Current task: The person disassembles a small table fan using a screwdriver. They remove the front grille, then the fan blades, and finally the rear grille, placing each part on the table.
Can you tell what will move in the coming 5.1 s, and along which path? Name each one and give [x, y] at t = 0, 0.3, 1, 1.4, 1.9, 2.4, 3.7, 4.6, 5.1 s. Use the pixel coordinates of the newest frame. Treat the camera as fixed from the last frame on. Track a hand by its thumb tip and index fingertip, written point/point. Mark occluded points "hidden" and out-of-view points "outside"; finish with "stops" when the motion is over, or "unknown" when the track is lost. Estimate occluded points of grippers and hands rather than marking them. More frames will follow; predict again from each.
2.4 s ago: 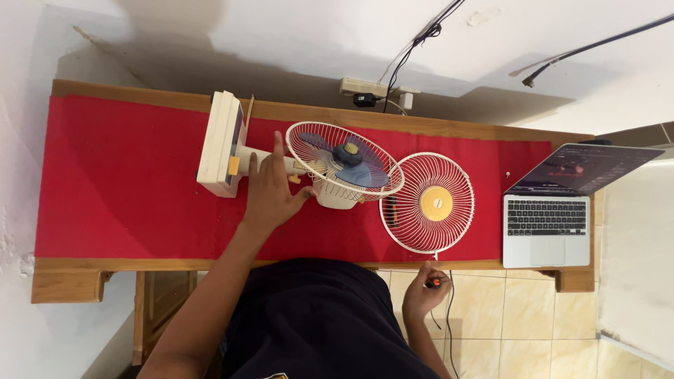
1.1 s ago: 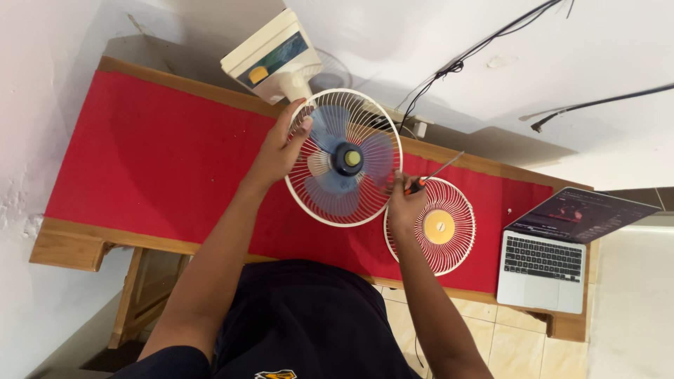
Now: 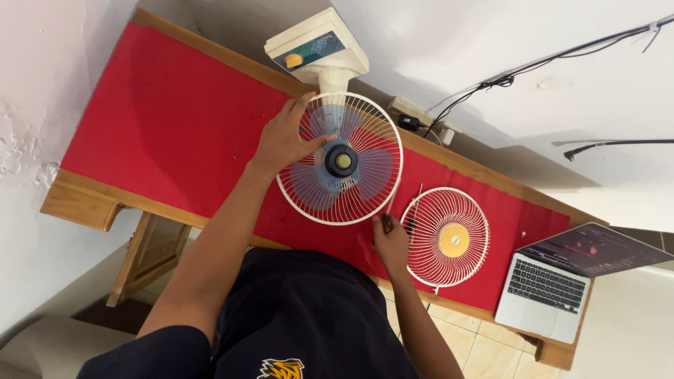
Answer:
black and orange screwdriver: [388, 216] [367, 226] stops
left hand: [334, 140]/[310, 91] [335, 139]/[312, 89] [348, 188]/[332, 131] [345, 189]/[329, 133] stops
right hand: [376, 216]/[381, 218] [387, 206]/[399, 205] [399, 167]/[394, 164] [373, 161]/[397, 148] [334, 161]/[347, 149] [335, 164]/[347, 152] [335, 170]/[342, 146] [345, 172]/[353, 139] [332, 166]/[350, 155]

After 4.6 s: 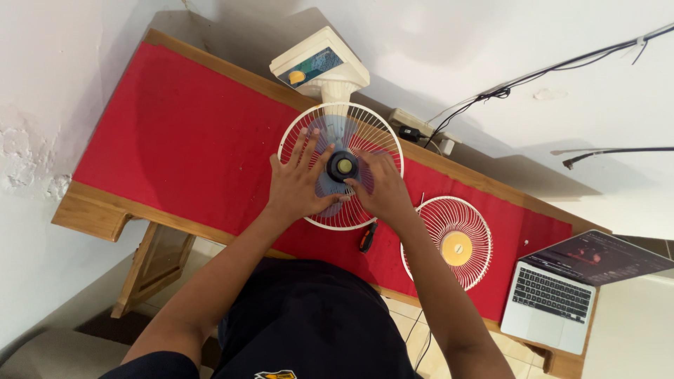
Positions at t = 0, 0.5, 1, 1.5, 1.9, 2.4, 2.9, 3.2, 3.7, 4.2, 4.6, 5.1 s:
blue fan blades: [342, 165] [342, 165] [343, 164] [346, 164] [341, 165] [347, 164] [437, 146] [451, 178] [425, 184] stops
small yellow-green blade cap: [344, 165] [347, 168] hidden hidden hidden hidden [396, 210] stops
left hand: [346, 198]/[331, 145] [347, 198]/[331, 145] [346, 197]/[331, 144] [347, 196]/[332, 143] [346, 191]/[330, 142] [321, 182]/[311, 134] [332, 191]/[322, 153] [341, 191]/[321, 155] [339, 190]/[322, 160] [337, 186]/[322, 161] [309, 158]/[285, 132] [269, 141]/[295, 144]
right hand: [348, 181]/[355, 149] [335, 175]/[352, 164] [417, 179]/[426, 177] [406, 188]/[416, 176] [347, 188]/[339, 147] [352, 190]/[345, 148] [426, 169]/[452, 131] [434, 183]/[464, 176] [402, 191]/[439, 180] [395, 159]/[401, 154] [386, 161]/[384, 159] [389, 166]/[383, 162]

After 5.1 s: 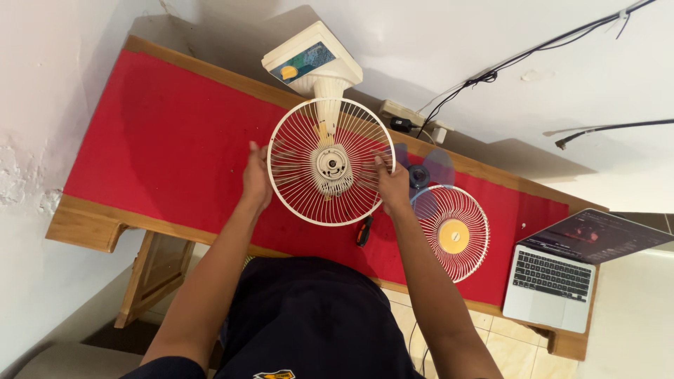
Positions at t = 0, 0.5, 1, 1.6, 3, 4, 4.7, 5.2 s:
cream table fan body: [327, 97] [327, 97] [327, 75] [328, 133] [314, 206] [314, 186] [314, 187] [308, 188]
white rear grille with open center: [331, 162] [331, 162] [337, 155] [291, 152] [315, 131] [333, 129] [352, 174] [339, 172]
black and orange screwdriver: [364, 230] [364, 230] [364, 230] [364, 230] hidden [369, 218] [504, 202] [459, 187]
left hand: [254, 141]/[282, 142] [346, 189]/[327, 147] [342, 176]/[323, 134] [274, 183]/[281, 154] [318, 128]/[309, 98] [331, 111]/[328, 85] [348, 139]/[352, 108] [338, 144]/[345, 114]
right hand: [378, 158]/[372, 155] [376, 160]/[370, 154] [392, 156]/[383, 152] [435, 118]/[441, 95] [427, 209]/[403, 195] [366, 214]/[376, 209] [512, 224]/[551, 214] [472, 195]/[503, 179]

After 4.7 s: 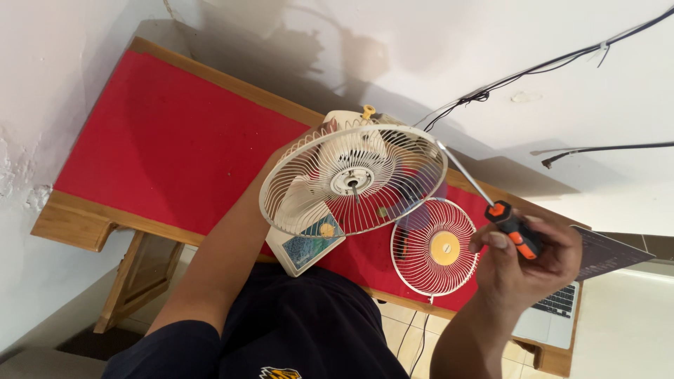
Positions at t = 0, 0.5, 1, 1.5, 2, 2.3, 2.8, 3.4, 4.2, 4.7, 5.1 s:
white rear grille with open center: [353, 180] [337, 175] [325, 174] [323, 169] [325, 171] [337, 173] [349, 184] [346, 191] [337, 198] [415, 215] [464, 148]
black and orange screwdriver: [495, 208] [455, 193] [425, 179] [408, 165] [402, 189] [394, 242] [354, 245] [451, 286] [430, 203] [485, 222] [487, 219]
left hand: [351, 147]/[355, 119] [342, 150]/[348, 124] [332, 148]/[339, 124] [335, 150]/[343, 127] [333, 150]/[343, 129] [334, 147]/[345, 128] [328, 152]/[343, 137] [311, 130]/[331, 143] [327, 130]/[321, 135] [330, 141]/[329, 132] [325, 152]/[316, 131]
right hand: [502, 229]/[536, 221] [466, 201]/[493, 188] [427, 179]/[462, 173] [408, 167]/[437, 137] [393, 192]/[416, 173] [378, 236]/[403, 241] [337, 251]/[343, 264] [403, 262]/[436, 257] [404, 186]/[407, 184] [467, 201]/[470, 196] [478, 193]/[477, 191]

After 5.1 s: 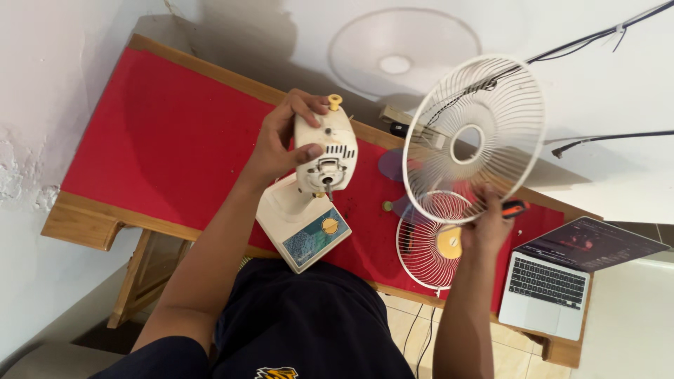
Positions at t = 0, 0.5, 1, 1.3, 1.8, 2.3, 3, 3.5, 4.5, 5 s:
cream table fan body: [307, 189] [295, 187] [296, 184] [303, 182] [303, 191] [302, 189] [308, 190] [322, 186] [337, 189] [338, 191]
white rear grille with open center: [471, 142] [370, 155] [367, 157] [369, 157] [375, 110] [248, 114] [249, 131] stops
black and orange screwdriver: [497, 214] [400, 211] [394, 209] [394, 213] [407, 175] [312, 103] [340, 159] [356, 192] [364, 207] [364, 207]
left hand: [322, 150]/[313, 128] [285, 144]/[273, 115] [280, 151]/[270, 114] [287, 154]/[274, 109] [311, 170]/[304, 127] [334, 176]/[331, 132] [326, 170]/[322, 129] [337, 164]/[328, 112] [333, 149]/[338, 112] [331, 151]/[337, 113]
right hand: [488, 187]/[487, 184] [397, 190]/[397, 194] [391, 190]/[390, 198] [387, 197]/[389, 199] [402, 153]/[406, 151] [329, 112]/[308, 109] [328, 136]/[311, 125] [345, 193]/[358, 182] [380, 227]/[375, 220] [415, 250]/[465, 243]

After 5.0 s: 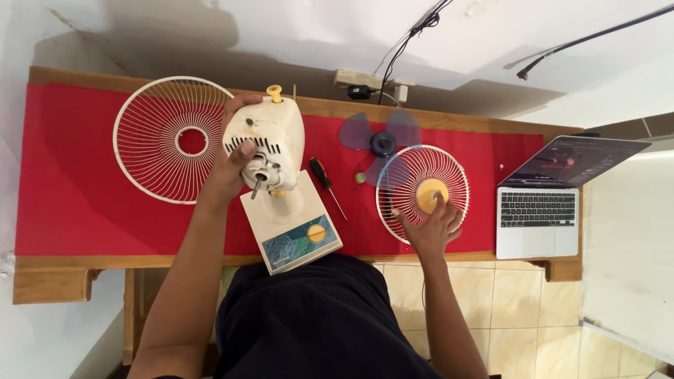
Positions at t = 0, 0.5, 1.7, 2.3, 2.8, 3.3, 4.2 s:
cream table fan body: [277, 183] [279, 179] [281, 181] [278, 183] [272, 186] [272, 189] [284, 196]
white front grille with yellow center: [425, 195] [434, 190] [449, 190] [442, 195] stops
black and orange screwdriver: [388, 196] [388, 196] [388, 196] [394, 190] [393, 190] [393, 194] [424, 192]
left hand: [249, 146]/[257, 99] [251, 143]/[258, 97] [251, 145]/[258, 100] [252, 144]/[261, 99] [236, 135]/[266, 99] [257, 139]/[274, 107] [308, 151]/[304, 111]
right hand: [395, 214]/[442, 194] [397, 223]/[448, 190] [393, 208]/[410, 202] [391, 214]/[400, 201] [390, 209]/[399, 199] [392, 212]/[402, 206] [432, 220]/[471, 222]

